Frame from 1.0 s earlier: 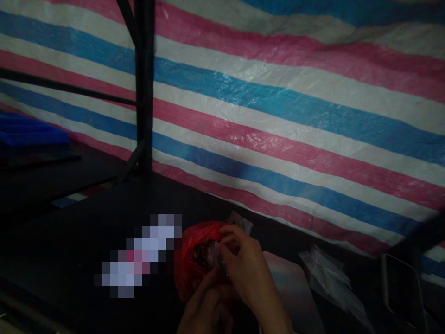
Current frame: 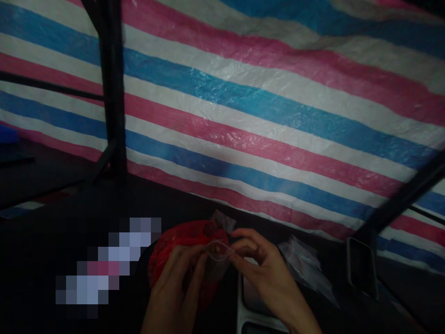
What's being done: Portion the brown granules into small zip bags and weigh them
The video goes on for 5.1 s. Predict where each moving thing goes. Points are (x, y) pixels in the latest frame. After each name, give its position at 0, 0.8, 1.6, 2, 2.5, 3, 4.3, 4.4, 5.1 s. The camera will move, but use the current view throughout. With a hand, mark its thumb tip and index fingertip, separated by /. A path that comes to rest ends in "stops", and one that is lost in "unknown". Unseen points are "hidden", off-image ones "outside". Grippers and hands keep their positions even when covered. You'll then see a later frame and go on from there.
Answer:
small zip bag of brown granules: (218, 260) (229, 262) (230, 266) (268, 280) (270, 275) (270, 275) (214, 284) (208, 279) (176, 281)
left hand: (206, 257)/(211, 251) (222, 244)/(218, 250) (228, 244)/(225, 248) (226, 244)/(226, 242) (213, 246)/(216, 252) (200, 248)/(207, 254) (228, 263)/(234, 255) (222, 263)/(225, 249) (190, 278)/(193, 249)
right hand: (227, 254)/(228, 238) (238, 247)/(236, 251) (235, 245)/(233, 252) (275, 253)/(275, 265) (301, 242)/(291, 239) (298, 241)/(288, 240) (230, 268)/(221, 277) (228, 268)/(218, 274) (199, 284)/(180, 290)

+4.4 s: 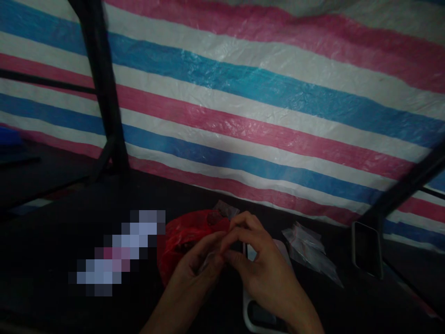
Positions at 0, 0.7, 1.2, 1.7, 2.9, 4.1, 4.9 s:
small zip bag of brown granules: (211, 263) (179, 265) (161, 253) (163, 244) (189, 242) (222, 263) (279, 270)
small clear scoop: hidden hidden hidden (193, 234) (202, 233) hidden hidden
left hand: (223, 246)/(226, 235) (192, 261)/(195, 235) (166, 246)/(165, 235) (174, 237)/(173, 228) (197, 244)/(192, 225) (207, 244)/(222, 227) (221, 253)/(226, 243)
right hand: (229, 251)/(219, 257) (202, 267)/(183, 272) (198, 243)/(193, 242) (202, 237)/(192, 229) (213, 237)/(196, 225) (224, 239)/(217, 242) (309, 226)/(297, 226)

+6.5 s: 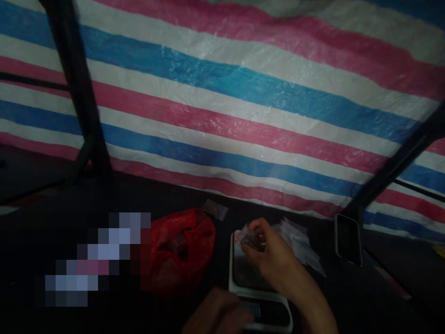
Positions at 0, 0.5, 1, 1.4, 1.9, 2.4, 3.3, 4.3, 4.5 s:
small zip bag of brown granules: (248, 239) (191, 245) (184, 248) (189, 245) (209, 238) (215, 245) (225, 253) (221, 254) (219, 256)
right hand: (245, 245)/(244, 233) (198, 251)/(183, 243) (191, 252)/(179, 247) (195, 250)/(181, 239) (207, 249)/(204, 223) (226, 234)/(224, 237) (228, 237)/(229, 227) (228, 239)/(233, 220) (226, 240)/(228, 222)

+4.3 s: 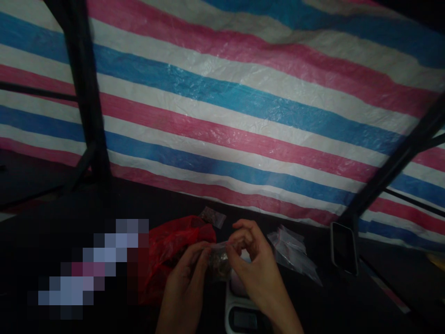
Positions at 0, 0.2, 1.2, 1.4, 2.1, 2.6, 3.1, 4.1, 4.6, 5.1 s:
small zip bag of brown granules: (219, 262) (218, 263) (252, 263) (252, 263) (252, 263) (252, 263) (253, 263) (252, 264) (252, 263) (242, 253)
left hand: (214, 247)/(214, 247) (214, 247)/(216, 248) (210, 258)/(210, 248) (204, 268)/(207, 260) (197, 265)/(197, 256) (202, 267)/(205, 258) (205, 268)/(208, 259) (200, 266)/(202, 258) (198, 264)/(201, 257) unknown
right hand: (226, 247)/(231, 227) (224, 247)/(226, 230) (279, 231)/(277, 227) (298, 230)/(294, 227) (298, 227)/(296, 224) (291, 228)/(286, 226) (264, 240)/(257, 245) (266, 239)/(259, 246) (264, 239)/(258, 245) (246, 246)/(244, 255)

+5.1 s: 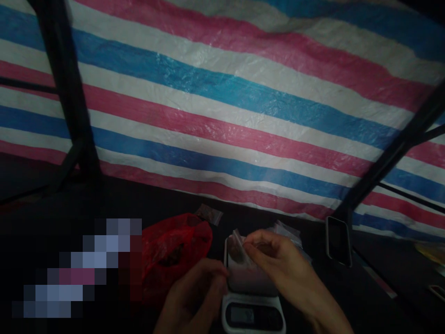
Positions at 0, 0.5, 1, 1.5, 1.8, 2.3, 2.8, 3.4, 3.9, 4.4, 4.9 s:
small zip bag of brown granules: (237, 250) (210, 264) (205, 269) (210, 269) (211, 267) (206, 269) (209, 262) (201, 252) (169, 254) (163, 249) (184, 233)
red plastic bag of granules: (170, 255) (170, 255) (170, 255) (170, 255) (170, 255) (170, 255) (170, 255) (170, 255) (157, 267) (162, 265) (169, 255)
right hand: (242, 243)/(240, 252) (211, 269)/(210, 267) (197, 270)/(207, 251) (208, 267)/(213, 250) (209, 262)/(211, 241) (205, 269)/(205, 242) (221, 251)/(219, 238) (196, 261)/(188, 247) (181, 259)/(168, 247) (180, 254)/(165, 232) (186, 241)/(193, 220)

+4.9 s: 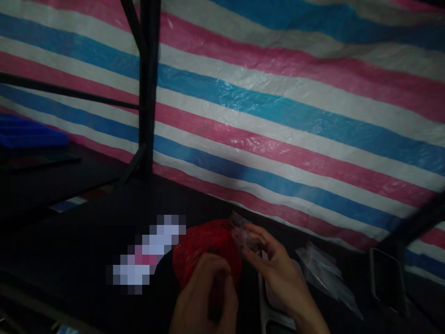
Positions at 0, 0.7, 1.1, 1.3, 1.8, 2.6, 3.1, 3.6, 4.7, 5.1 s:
small zip bag of brown granules: (245, 239) (260, 270) (201, 254) (198, 243) (210, 238) (189, 256) (181, 248) (188, 244) (214, 244) (209, 241)
small clear scoop: hidden hidden hidden (219, 241) (217, 243) (214, 245) (213, 243) (215, 239) (235, 228) (217, 235)
left hand: (225, 270)/(229, 268) (263, 282)/(256, 250) (217, 245)/(210, 229) (210, 241)/(206, 222) (222, 239)/(214, 223) (197, 253)/(196, 236) (192, 241)/(190, 230) (198, 242)/(193, 226) (225, 239)/(219, 230) (218, 240)/(210, 226)
right hand: (240, 246)/(240, 227) (267, 281)/(260, 260) (236, 261)/(225, 258) (239, 260)/(225, 264) (243, 259)/(225, 256) (221, 261)/(218, 257) (217, 251)/(207, 242) (220, 245)/(214, 234) (238, 239)/(227, 223) (229, 239)/(213, 234)

